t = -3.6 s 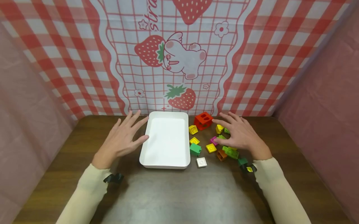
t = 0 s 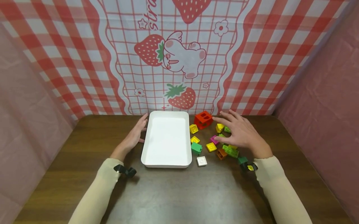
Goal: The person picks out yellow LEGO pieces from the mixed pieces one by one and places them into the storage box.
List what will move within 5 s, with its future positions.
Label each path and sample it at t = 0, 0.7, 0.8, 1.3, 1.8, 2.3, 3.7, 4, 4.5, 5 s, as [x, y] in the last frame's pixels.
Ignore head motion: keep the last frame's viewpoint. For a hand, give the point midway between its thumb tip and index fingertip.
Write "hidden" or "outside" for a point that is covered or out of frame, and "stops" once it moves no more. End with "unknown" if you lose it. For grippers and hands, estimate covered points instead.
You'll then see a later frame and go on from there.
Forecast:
left hand: [151, 118] [154, 122] [154, 122] [155, 128] stops

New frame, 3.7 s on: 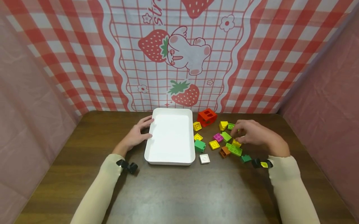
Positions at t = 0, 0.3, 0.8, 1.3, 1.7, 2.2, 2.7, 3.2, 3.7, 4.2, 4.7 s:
yellow square LEGO brick: [237, 143] [236, 143] [235, 142] [235, 141] [235, 141] [235, 141] [235, 139] [233, 138] [235, 131] [232, 126] [228, 121]
right hand: [236, 140] [236, 143] [235, 145] [235, 145] [235, 145] [235, 144] [234, 143] [232, 143] [234, 136] [231, 131] [228, 126]

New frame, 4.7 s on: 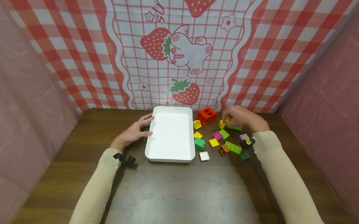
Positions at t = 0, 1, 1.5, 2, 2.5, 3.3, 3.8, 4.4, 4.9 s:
yellow square LEGO brick: [228, 119] [210, 116] [199, 112] [193, 108] [187, 105] [180, 102] [177, 108] [177, 115] [177, 116]
right hand: [228, 125] [210, 120] [201, 116] [194, 113] [187, 111] [180, 108] [179, 113] [178, 120] [178, 122]

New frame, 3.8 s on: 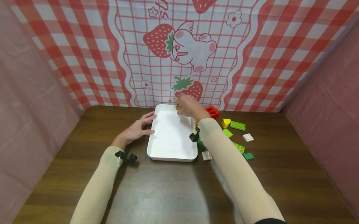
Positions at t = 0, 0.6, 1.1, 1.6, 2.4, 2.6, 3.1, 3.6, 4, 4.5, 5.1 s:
yellow square LEGO brick: [180, 107] [179, 114] [179, 115] [179, 115] [181, 117] [182, 118] stops
right hand: [181, 111] [181, 119] [181, 120] [182, 121] [175, 119] [174, 120] [175, 117] [175, 114] [175, 114] [178, 115] [185, 118]

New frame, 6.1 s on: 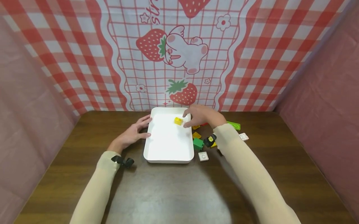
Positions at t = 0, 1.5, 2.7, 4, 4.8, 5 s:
right hand: [187, 123] [203, 121] [215, 123] [215, 126] [217, 126] [218, 127]

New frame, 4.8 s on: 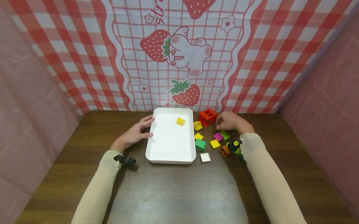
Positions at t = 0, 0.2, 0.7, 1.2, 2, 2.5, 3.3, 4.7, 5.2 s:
right hand: [220, 128] [221, 128] [222, 129] [223, 130] [223, 130] [223, 129] [224, 124] [224, 118] [219, 119]

